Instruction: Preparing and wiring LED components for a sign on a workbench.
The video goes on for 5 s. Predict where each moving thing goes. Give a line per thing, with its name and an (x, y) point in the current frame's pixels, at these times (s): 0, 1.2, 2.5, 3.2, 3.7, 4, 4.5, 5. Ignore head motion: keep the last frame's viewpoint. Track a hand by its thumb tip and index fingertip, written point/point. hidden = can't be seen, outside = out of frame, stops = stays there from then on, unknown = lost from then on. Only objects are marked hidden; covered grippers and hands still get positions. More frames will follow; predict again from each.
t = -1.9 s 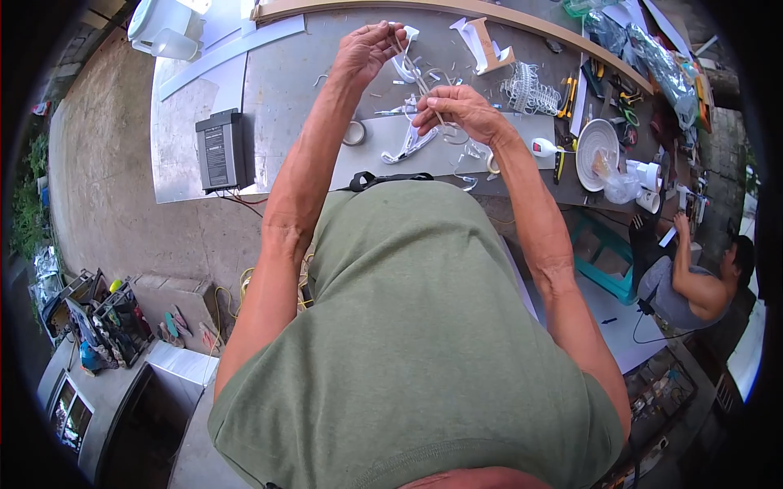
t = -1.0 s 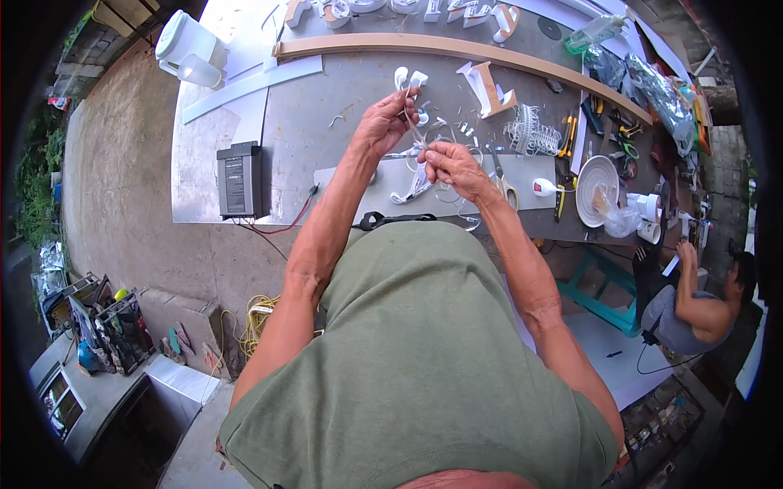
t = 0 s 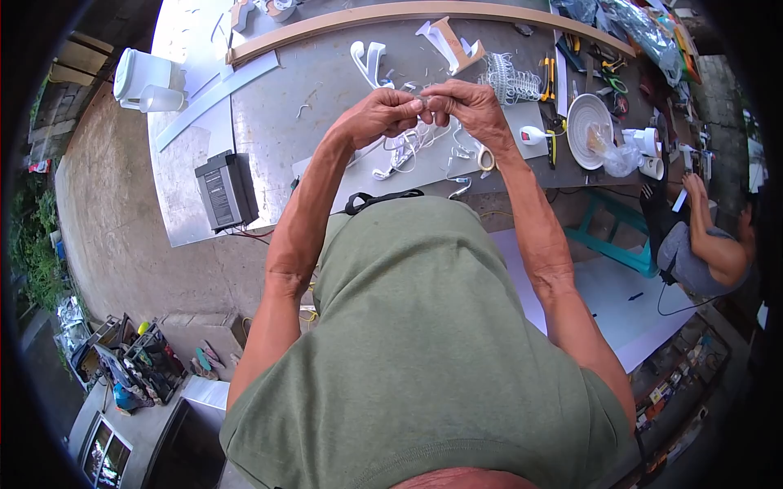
tangled white wire bundle: (418, 138) (417, 115) (381, 135) (369, 140) (382, 125) (377, 123) (388, 128) (389, 118)
cream-handled scissors: (483, 149) (469, 149) (410, 71) (382, 79) (394, 80) (374, 89) (355, 94) (422, 90)
left hand: (422, 101)/(428, 120) (385, 74)/(397, 85) (328, 46)/(349, 50) (323, 44)/(343, 41) (302, 52)/(317, 48) (297, 68)/(311, 62) (376, 124)/(375, 110) (350, 120)/(352, 120)
right hand: (432, 103)/(425, 97) (468, 179)/(462, 168) (380, 101)/(389, 89) (368, 108)/(373, 94) (385, 102)/(395, 91) (382, 110)/(393, 96) (380, 117)/(382, 100) (423, 117)/(426, 100)

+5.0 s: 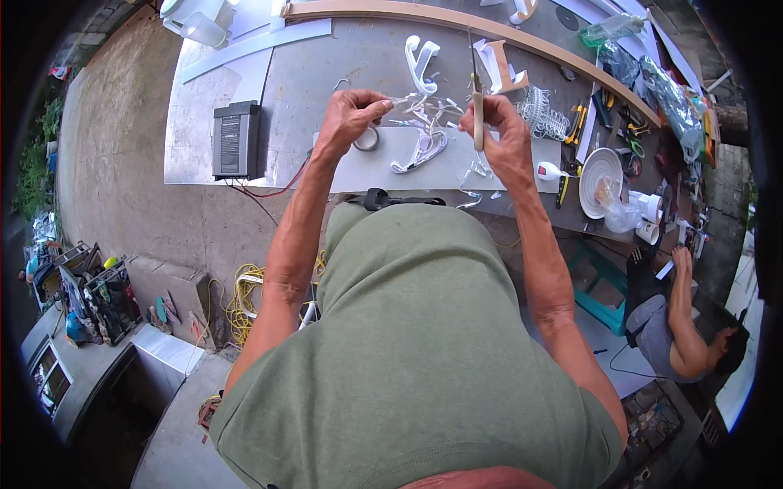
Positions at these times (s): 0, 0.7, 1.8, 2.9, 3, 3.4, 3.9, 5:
tangled white wire bundle: (428, 114) (419, 109) (418, 109) (384, 119) (384, 119) (378, 117) (444, 101) (614, 96)
cream-handled scissors: (477, 95) (433, 159) (423, 151) (455, 116) (456, 109) (371, 123) (471, 61) (451, 76)
left hand: (389, 105)/(390, 106) (382, 115)/(384, 113) (384, 115)/(391, 112) (340, 89)/(353, 85) (318, 78)/(333, 71) (262, 82)/(273, 73) (245, 106)/(254, 97) (311, 36)/(324, 29)
right hand: (463, 122)/(469, 107) (450, 181)/(443, 198) (430, 179)/(428, 183) (440, 155)/(441, 151) (435, 146)/(439, 138) (397, 132)/(395, 118) (477, 78)/(487, 64) (418, 116)/(429, 100)

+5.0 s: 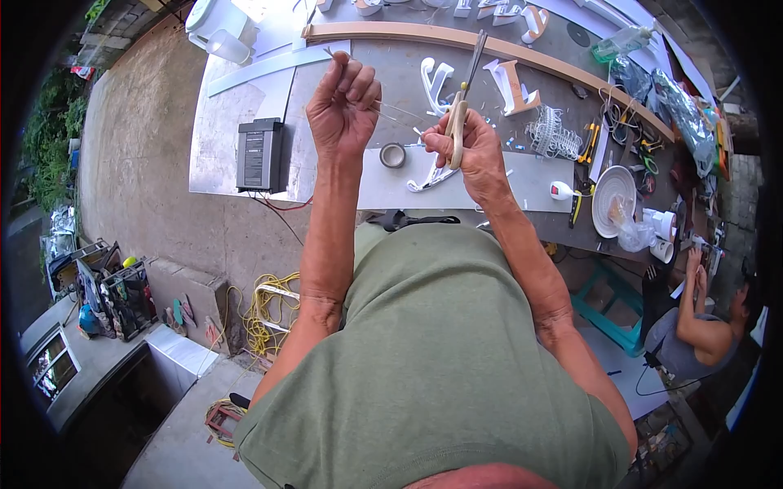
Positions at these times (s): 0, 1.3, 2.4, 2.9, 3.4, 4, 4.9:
cream-handled scissors: (461, 100) (439, 126) (429, 131) (455, 85) (454, 141) (447, 123) (519, 98)
left hand: (329, 64)/(340, 56) (315, 104)/(318, 98) (431, 121)/(445, 126) (437, 112)/(442, 116) (409, 86)/(423, 93) (429, 103)/(436, 108) (411, 122)/(420, 128)
right hand: (430, 139)/(441, 124) (426, 139)/(438, 120) (460, 123)/(442, 104) (452, 109)/(459, 93) (456, 179)/(446, 182) (456, 155)/(438, 169) (474, 142)/(472, 138)

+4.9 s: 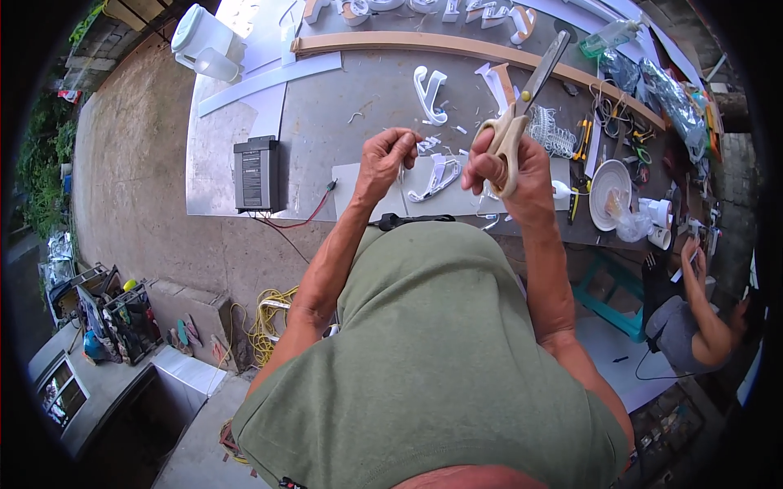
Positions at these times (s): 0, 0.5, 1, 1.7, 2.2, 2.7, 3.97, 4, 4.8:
cream-handled scissors: (519, 108) (450, 159) (398, 105) (605, 144) (595, 148) stops
short white wire piece: hidden (344, 159) (342, 143) (340, 123) stops
short white wire piece: hidden (342, 108) (334, 98) (325, 105) (372, 132) (456, 188) (439, 207) (438, 200) (438, 167)
left hand: (410, 133)/(418, 138) (337, 102)/(345, 102) (335, 93)/(340, 94) (328, 100)/(329, 100) (377, 105)/(381, 106) (454, 191)/(455, 192) (436, 212)/(434, 212) (435, 204)/(433, 204) (431, 169)/(431, 172)
right hand: (478, 156)/(475, 150) (447, 183)/(450, 182) (408, 124)/(418, 121) (607, 153)/(608, 149) (603, 150)/(602, 142) (473, 196)/(469, 182) (527, 218)/(529, 217) (546, 217)/(548, 214) (591, 211)/(594, 206)

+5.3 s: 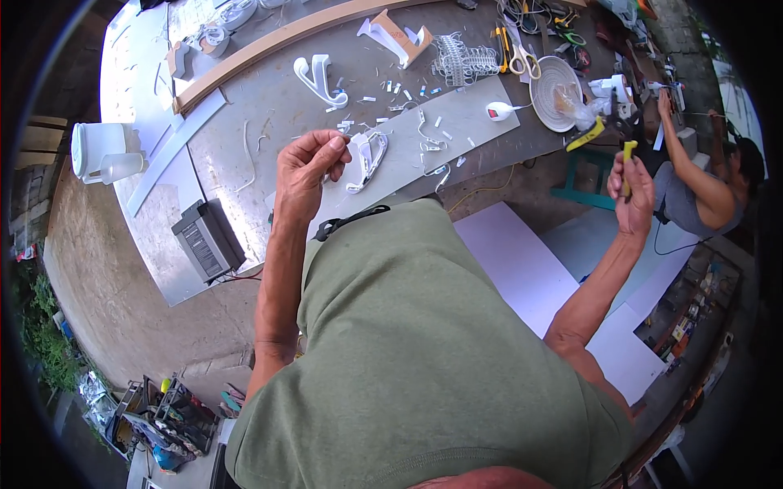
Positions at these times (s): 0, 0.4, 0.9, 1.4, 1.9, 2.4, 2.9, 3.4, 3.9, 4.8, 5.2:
yellow and black wire stripper: (615, 130) (497, 134) (336, 148) (339, 155) (351, 115) (358, 113) (359, 116) (343, 137) (337, 131) (351, 124) (350, 115)
short white wire piece: (345, 139) (374, 132) (300, 144) (308, 139) (336, 142) (347, 144) (350, 147) (350, 158) (350, 165) (352, 158) (353, 155)
left hand: (337, 140)/(345, 140) (364, 140)/(372, 141) (294, 157)/(305, 153) (302, 150)/(307, 145) (331, 154)/(331, 147) (342, 156)/(339, 150) (354, 162)/(344, 152) (355, 166)/(344, 160) (354, 169)/(346, 165) (354, 162)/(348, 157) (340, 146)/(331, 147)
right hand: (628, 162)/(616, 159) (530, 175)/(512, 180) (406, 162)/(393, 180) (386, 164)/(364, 172) (359, 143)/(351, 135) (359, 144)/(355, 135) (358, 148)/(358, 139) (355, 156)/(350, 141) (355, 164)/(353, 155) (361, 152)/(364, 145) (359, 142)/(353, 134)

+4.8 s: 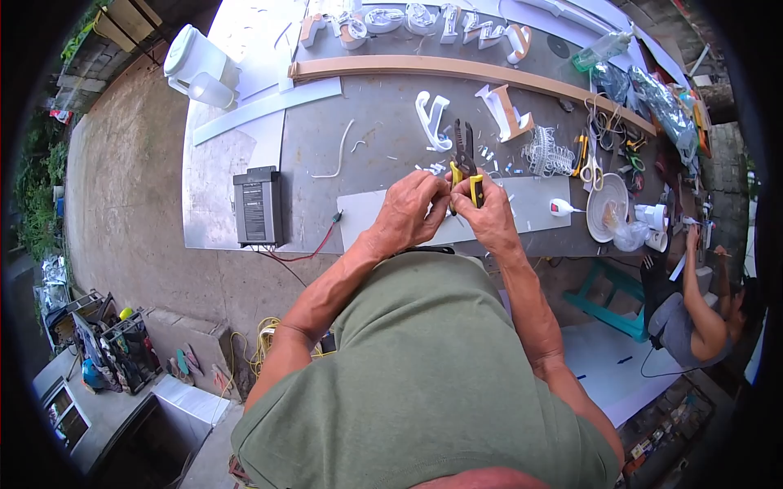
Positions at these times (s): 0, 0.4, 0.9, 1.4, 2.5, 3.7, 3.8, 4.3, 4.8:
yellow and black wire stripper: (465, 169) (469, 160) (485, 166) (493, 157) (447, 187) (444, 191) (444, 192) (432, 190) (445, 160)
short white wire piece: (447, 196) (448, 194) (458, 196) (464, 185) (401, 199) (405, 204) (404, 204) (407, 184) (383, 241)
left hand: (444, 200)/(443, 193) (440, 181)/(434, 178) (431, 174)/(423, 168) (453, 191)/(455, 183) (420, 160)/(419, 157) (422, 166)/(419, 164) (420, 166)/(418, 164) (405, 168)/(412, 176) (413, 191)/(417, 204)
right hand: (455, 195)/(458, 190) (458, 185)/(454, 177) (471, 197)/(467, 193) (475, 183)/(471, 180) (451, 202)/(436, 209) (437, 208)/(452, 212) (437, 208)/(452, 209) (435, 203)/(437, 215) (431, 190)/(431, 183)

